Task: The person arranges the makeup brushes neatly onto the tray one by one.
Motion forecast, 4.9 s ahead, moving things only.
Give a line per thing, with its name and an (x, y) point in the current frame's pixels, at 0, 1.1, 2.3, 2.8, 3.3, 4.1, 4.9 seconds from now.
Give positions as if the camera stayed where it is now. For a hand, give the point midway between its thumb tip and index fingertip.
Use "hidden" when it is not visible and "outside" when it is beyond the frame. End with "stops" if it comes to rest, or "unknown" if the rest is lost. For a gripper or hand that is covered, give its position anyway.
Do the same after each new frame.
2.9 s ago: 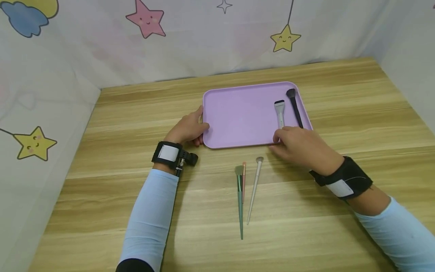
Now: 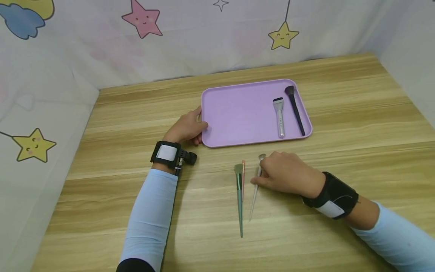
thin white makeup brush: (256, 186) (259, 162) (256, 145) (260, 141) (259, 140) (263, 138) (265, 133)
right hand: (257, 181) (262, 167) (255, 149) (257, 143) (260, 145) (258, 144) (254, 141)

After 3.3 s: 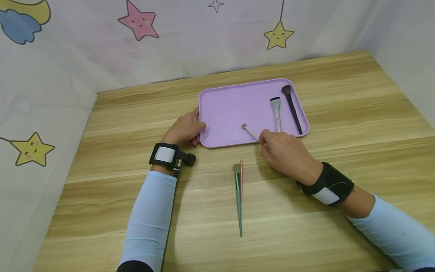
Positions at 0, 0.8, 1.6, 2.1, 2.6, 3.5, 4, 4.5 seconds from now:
thin white makeup brush: (257, 139) (260, 137) (262, 132) (263, 126) (262, 126) (258, 123) (257, 118) (257, 116)

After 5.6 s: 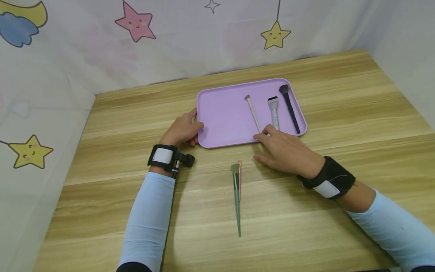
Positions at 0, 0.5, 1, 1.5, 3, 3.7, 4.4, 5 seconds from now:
right hand: (251, 147) (250, 150) (249, 156) (251, 159) (247, 171) (243, 173) stops

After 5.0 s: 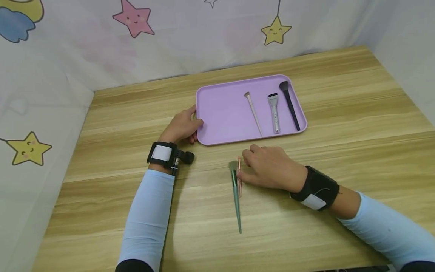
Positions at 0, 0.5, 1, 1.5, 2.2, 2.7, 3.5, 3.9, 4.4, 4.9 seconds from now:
small pink makeup brush: (240, 176) (244, 166) (244, 169) (250, 172) (250, 169) (249, 164) (250, 155) (251, 153) (252, 146) (255, 146)
right hand: (242, 170) (246, 167) (248, 169) (251, 172) (251, 170) (248, 165) (248, 157) (248, 154) (248, 148) (250, 147)

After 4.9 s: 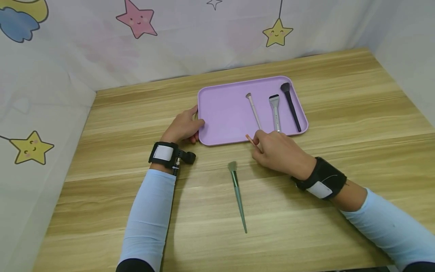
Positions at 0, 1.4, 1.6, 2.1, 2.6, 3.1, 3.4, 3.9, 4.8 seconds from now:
small pink makeup brush: (256, 147) (250, 134) (250, 133) (252, 134) (251, 132) (251, 131) (250, 129) (248, 127) (245, 122)
right hand: (251, 147) (250, 143) (250, 143) (245, 141) (243, 140) (244, 141) (243, 141) (242, 139) (236, 135)

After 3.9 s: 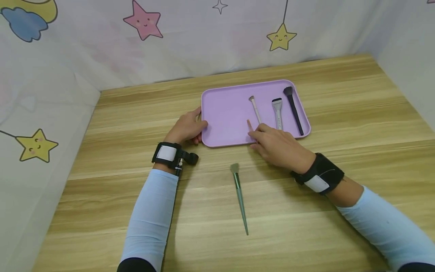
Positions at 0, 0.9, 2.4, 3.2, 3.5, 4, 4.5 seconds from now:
right hand: (245, 141) (239, 137) (242, 145) (241, 143) (243, 147) (243, 152) (241, 159)

